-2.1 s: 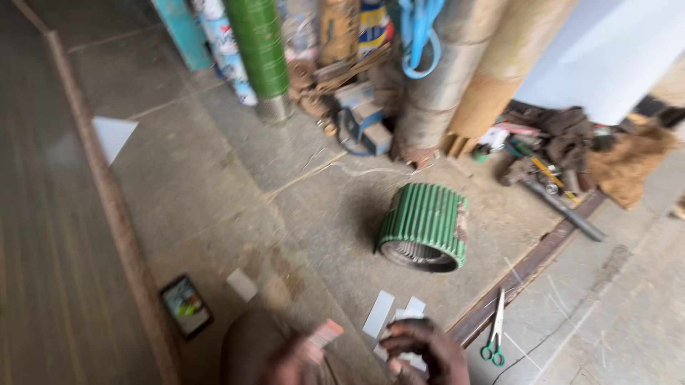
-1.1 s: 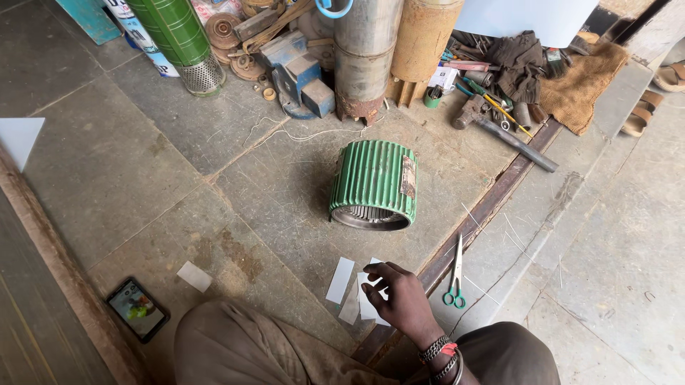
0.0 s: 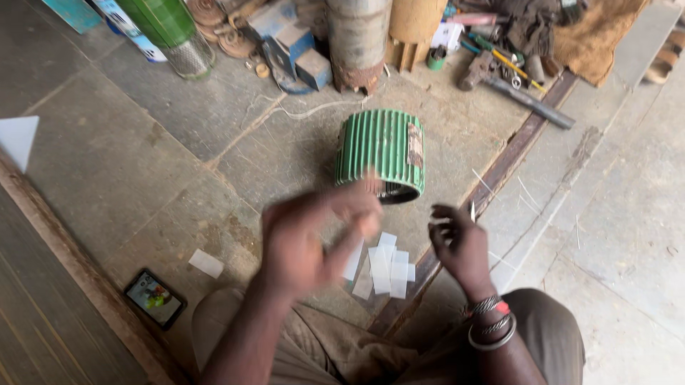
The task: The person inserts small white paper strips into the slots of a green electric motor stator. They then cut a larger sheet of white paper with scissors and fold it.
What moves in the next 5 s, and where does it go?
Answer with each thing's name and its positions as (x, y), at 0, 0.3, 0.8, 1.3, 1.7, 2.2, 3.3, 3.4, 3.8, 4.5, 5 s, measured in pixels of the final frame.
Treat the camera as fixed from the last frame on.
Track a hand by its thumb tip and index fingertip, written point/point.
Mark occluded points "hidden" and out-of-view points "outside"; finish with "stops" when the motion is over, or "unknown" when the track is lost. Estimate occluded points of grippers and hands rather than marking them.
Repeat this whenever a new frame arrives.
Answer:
green electric motor stator: (381, 154) (394, 156) (400, 162) (400, 171) (410, 166) (402, 161) (397, 182) (394, 183) (404, 201) (392, 187) (398, 168)
white string: (303, 114) (303, 114) (303, 114) (303, 114) (303, 114) (303, 114) (464, 79) (437, 95) stops
left hand: (370, 246)/(340, 160) (374, 206)/(377, 120) (379, 199)/(401, 134) (384, 210)/(398, 136) (393, 212)/(402, 140) (399, 201)/(388, 129) (437, 102)/(451, 87) (377, 92)/(377, 93) (304, 88)/(324, 58) (318, 115)/(317, 85) (392, 219)/(410, 143)
right hand: (432, 227)/(434, 208) (422, 222)/(448, 167) (428, 204)/(436, 153) (435, 204)/(436, 154) (441, 194)/(437, 149) (433, 194)/(439, 139) (427, 203)/(435, 153) (423, 204)/(434, 154) (441, 205)/(447, 173) (436, 204)/(436, 159) (460, 171)/(453, 140)

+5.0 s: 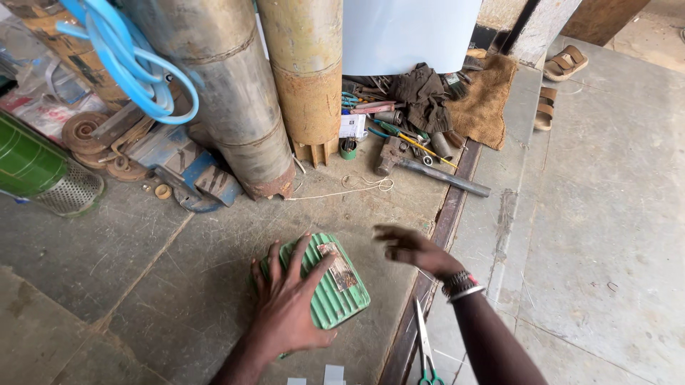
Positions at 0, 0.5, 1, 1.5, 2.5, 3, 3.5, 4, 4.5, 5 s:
green electric motor stator: (321, 283) (322, 292) (330, 285) (334, 289) (333, 280) (336, 309) (316, 271) (314, 259) (305, 248) (316, 263)
hammer with metal handle: (426, 171) (431, 181) (416, 205) (318, 216) (350, 203) stops
left hand: (327, 345)/(329, 251) (343, 344)/(333, 269) (336, 347)/(338, 260) (353, 344)/(346, 266) (334, 338)/(304, 267) (342, 369)/(309, 290) (307, 274)/(285, 224) (289, 248)/(278, 213) (269, 237)/(269, 213) (287, 257)/(279, 216)
right hand: (392, 260)/(379, 227) (418, 178)/(417, 160) (400, 200)/(395, 195) (308, 232)/(302, 216) (352, 241)/(341, 232) (382, 282)/(362, 249) (344, 239)/(339, 222) (324, 209)/(326, 214) (302, 197)/(307, 207) (330, 216)/(326, 214)

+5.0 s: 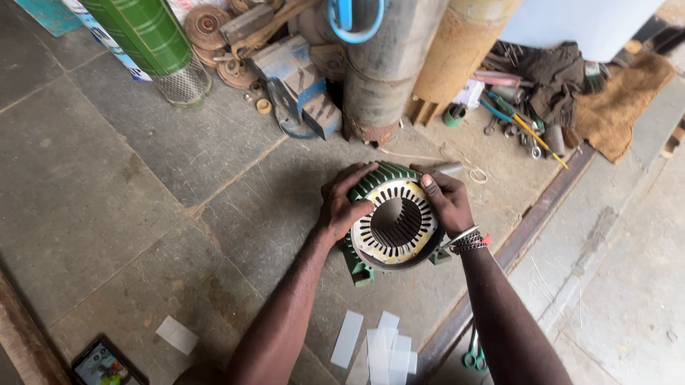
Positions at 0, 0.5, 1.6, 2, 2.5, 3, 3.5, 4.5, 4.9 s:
green electric motor stator: (393, 218) (398, 223) (411, 228) (414, 231) stops
small white paper strip: (399, 360) (399, 360) (416, 349) (425, 325) (418, 292) (415, 286) (416, 275) stops
left hand: (368, 204)/(371, 162) (422, 195)/(392, 164) (436, 216)/(418, 178) (439, 223)/(420, 183) stops
right hand: (422, 178)/(413, 174) (433, 190)/(429, 172) (415, 344)/(423, 350) (417, 335)/(427, 322) (411, 295)/(432, 279) (413, 284)/(421, 275) (417, 277)/(420, 275) (408, 280)/(413, 274) (413, 273)/(417, 279)

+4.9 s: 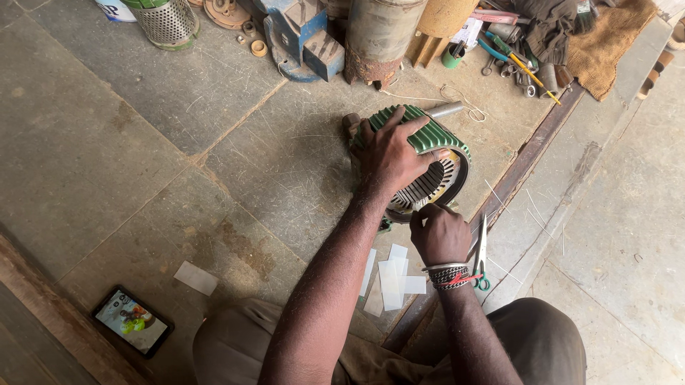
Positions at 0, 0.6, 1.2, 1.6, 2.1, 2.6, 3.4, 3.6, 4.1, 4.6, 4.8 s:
right hand: (417, 210)/(420, 216) (418, 219)/(421, 221) (417, 223)/(423, 225) (413, 216)/(417, 217) (411, 215)/(414, 215) (410, 238)/(413, 213) (405, 240)/(408, 208) (417, 240)/(419, 219) (374, 278)/(393, 261) (378, 280)/(394, 256) (378, 279)/(392, 255)

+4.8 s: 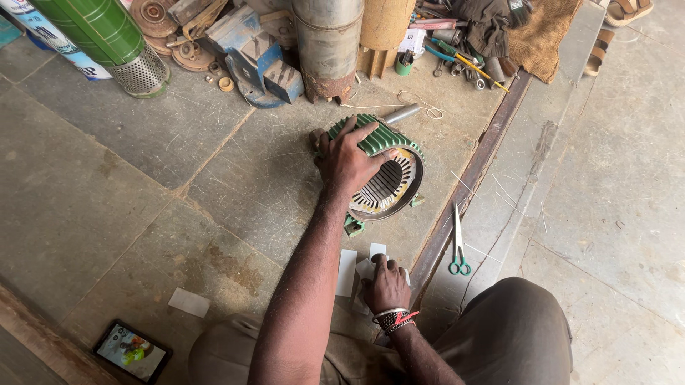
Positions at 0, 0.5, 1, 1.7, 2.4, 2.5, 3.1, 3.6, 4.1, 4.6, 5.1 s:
small white paper strip: (366, 272) (367, 267) (404, 220) (417, 204) (395, 209) (390, 210) (368, 208) (373, 203) stops
right hand: (367, 284)/(378, 258) (364, 278)/(370, 279) (400, 229)/(419, 217) (414, 207)/(427, 196) (387, 219)/(399, 207) (381, 218)/(391, 207) (383, 212)/(387, 209) (374, 205)/(385, 204) (378, 219)/(379, 213) (385, 205)/(388, 211) (387, 219)/(390, 222)

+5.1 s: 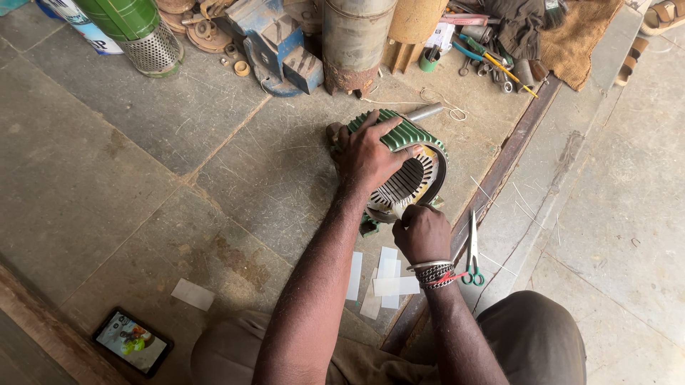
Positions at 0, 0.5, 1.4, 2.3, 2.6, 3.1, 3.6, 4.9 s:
small white paper strip: (399, 209) (398, 210) (395, 206) (392, 204) (391, 204) (391, 202) (389, 202) (384, 201)
right hand: (401, 220)/(404, 223) (400, 218)/(405, 219) (396, 232)/(398, 210) (387, 246)/(392, 209) (388, 247)/(392, 207) (392, 249)/(391, 206) (401, 247)/(389, 205) (389, 209)/(390, 208)

